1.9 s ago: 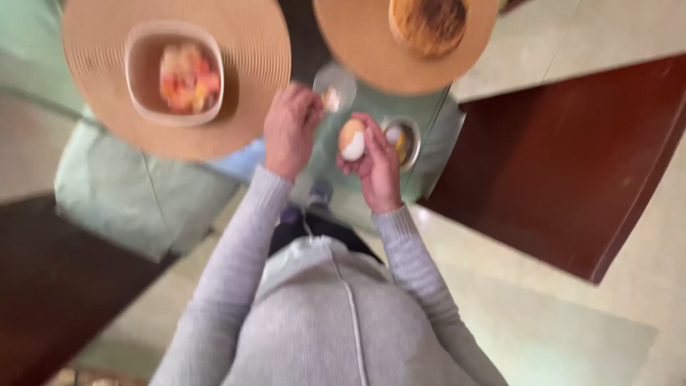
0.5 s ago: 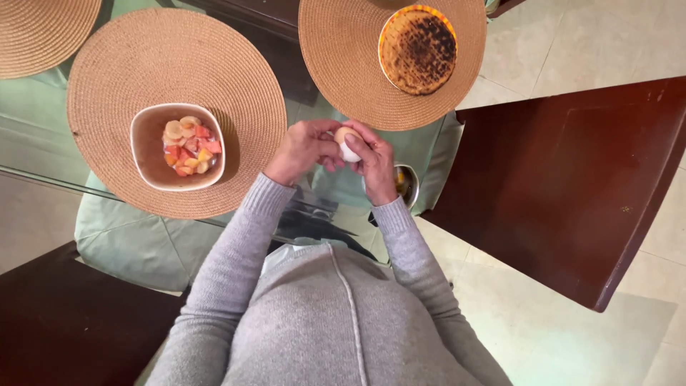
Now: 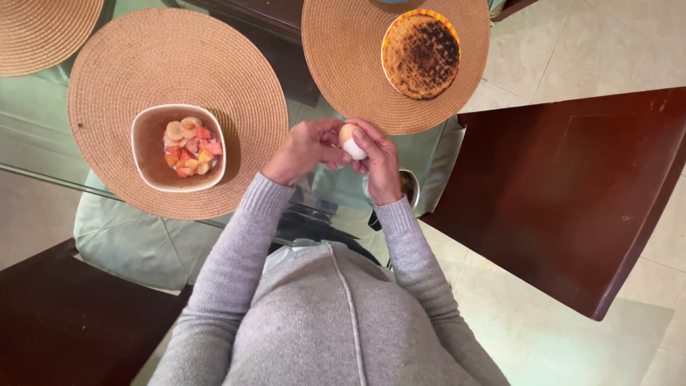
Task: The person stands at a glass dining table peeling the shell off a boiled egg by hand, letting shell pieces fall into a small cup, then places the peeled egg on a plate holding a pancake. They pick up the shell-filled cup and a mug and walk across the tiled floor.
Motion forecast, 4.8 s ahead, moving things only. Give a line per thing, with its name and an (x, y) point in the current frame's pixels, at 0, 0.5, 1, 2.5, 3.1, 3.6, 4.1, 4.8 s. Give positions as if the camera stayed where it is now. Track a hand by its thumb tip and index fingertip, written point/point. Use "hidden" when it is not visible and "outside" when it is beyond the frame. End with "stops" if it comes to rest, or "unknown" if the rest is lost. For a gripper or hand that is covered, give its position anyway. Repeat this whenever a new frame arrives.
boiled egg: (353, 142) (352, 141) (354, 137) (350, 131) (353, 129) (351, 127) (360, 132) (355, 133)
left hand: (347, 158)/(351, 134) (341, 154)/(348, 134) (333, 151)/(345, 140) (348, 147)/(350, 144) (344, 149)/(350, 143) (340, 146)/(346, 142) (337, 128)/(344, 138) (337, 146)/(348, 139)

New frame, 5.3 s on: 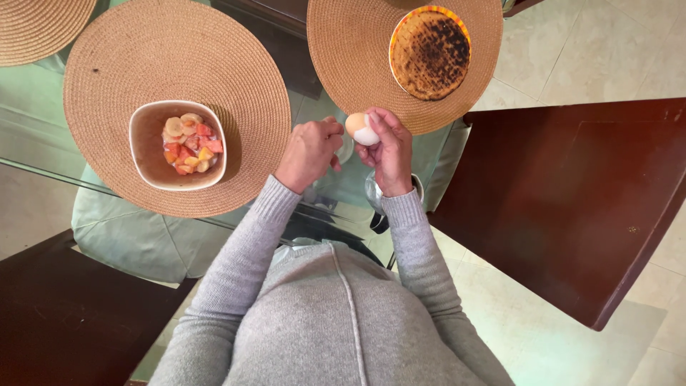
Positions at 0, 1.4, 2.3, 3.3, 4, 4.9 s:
left hand: (340, 139)/(343, 139) (346, 138)/(336, 123) (349, 139)/(341, 143) (351, 142)/(351, 130) (348, 147)/(353, 134) (341, 147)/(348, 138)
right hand: (376, 115)/(366, 112) (366, 122)/(360, 111) (362, 122)/(366, 102) (370, 120)/(369, 105) (372, 117)/(366, 107) (387, 114)/(373, 106)

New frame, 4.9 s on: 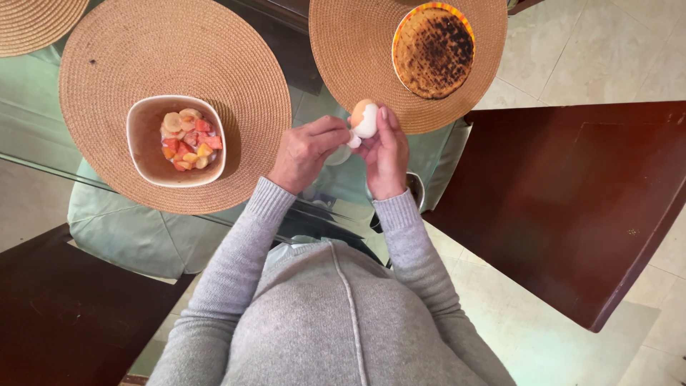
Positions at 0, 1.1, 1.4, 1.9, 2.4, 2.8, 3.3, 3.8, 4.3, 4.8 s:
boiled egg: (364, 119) (360, 125) (356, 130) (352, 130) (354, 129) (359, 127) (359, 130) (363, 128) (360, 130) (354, 133)
right hand: (387, 112)/(373, 103) (377, 118)/(366, 106) (373, 119)/(358, 110) (351, 131)/(351, 110) (349, 129)/(351, 110) (358, 124)/(358, 107) (362, 119)/(356, 110) (372, 117)/(362, 108) (368, 119)/(358, 109) (354, 130)/(352, 113)

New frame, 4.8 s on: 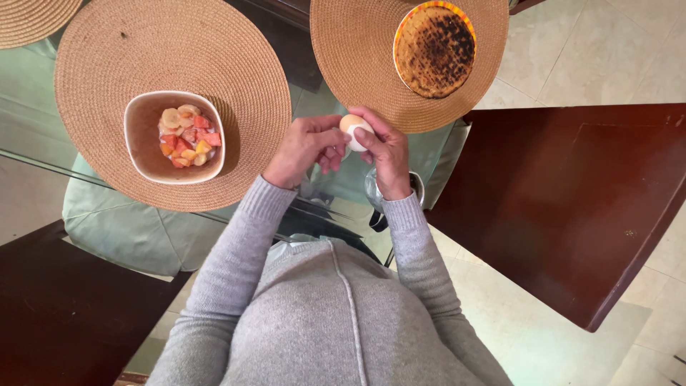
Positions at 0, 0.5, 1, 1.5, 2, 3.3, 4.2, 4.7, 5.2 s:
boiled egg: (356, 132) (355, 134) (360, 137) (367, 143) (373, 141) (373, 139) (377, 134) (370, 134) (368, 133)
left hand: (344, 136)/(353, 134) (340, 135)/(349, 141) (341, 142)/(353, 142) (356, 147)/(364, 141) (355, 149)/(369, 135) (360, 146)/(374, 131) (350, 143)/(357, 125) (341, 138)/(343, 88) (367, 153)/(362, 135)
right hand: (356, 129)/(354, 111) (350, 133)/(352, 114) (364, 132)/(361, 113) (375, 137)/(376, 130) (383, 135)/(378, 130) (385, 135)/(377, 125) (393, 129)/(384, 120) (387, 128)/(377, 119) (383, 131)/(376, 118)

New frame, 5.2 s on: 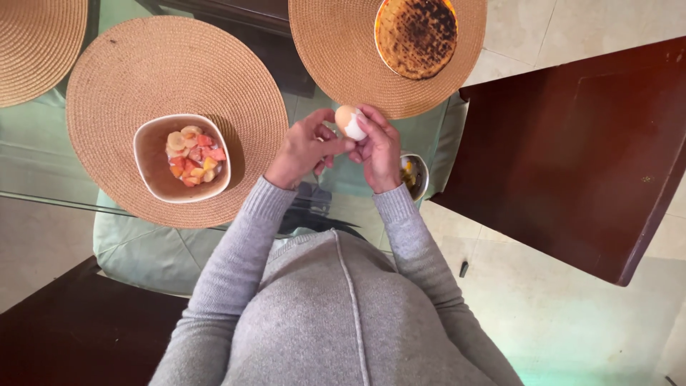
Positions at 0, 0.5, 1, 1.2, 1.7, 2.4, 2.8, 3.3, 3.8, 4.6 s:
boiled egg: (350, 122) (349, 124) (349, 127) (349, 127) (356, 128) (355, 132) stops
left hand: (349, 143)/(342, 125) (340, 141)/(348, 130) (341, 137)/(347, 136) (340, 134)/(345, 135) (332, 139)/(346, 133) (339, 137)/(346, 141) (346, 139)/(344, 123) (349, 140)/(343, 132) (338, 132)/(342, 131) (348, 156)/(348, 146)
right hand: (364, 118)/(357, 106) (360, 117)/(351, 108) (357, 123)/(352, 111) (356, 124)/(352, 110) (367, 122)/(360, 112) (362, 124)/(355, 119) (361, 124)/(358, 119) (358, 124)/(355, 123) (362, 127)/(356, 123) (359, 132)/(356, 121)

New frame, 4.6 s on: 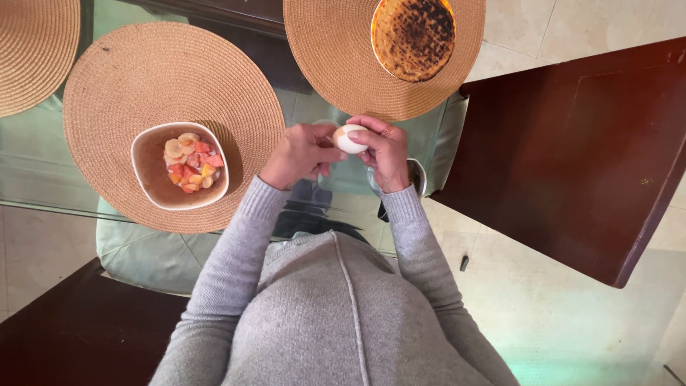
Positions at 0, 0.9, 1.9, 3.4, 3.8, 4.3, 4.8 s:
boiled egg: (350, 138) (353, 140) (353, 142) (355, 131) (347, 126) stops
left hand: (342, 157)/(343, 148) (332, 145)/(341, 136) (334, 143)/(337, 141) (339, 157)/(330, 137) (343, 147)/(334, 128) (338, 141)/(332, 134) (328, 139)/(328, 132)
right hand: (353, 133)/(350, 122) (353, 137)/(349, 126) (353, 143)/(350, 129) (369, 125)/(361, 117) (362, 117)/(358, 102) (358, 117)/(345, 106) (366, 116)/(351, 106)

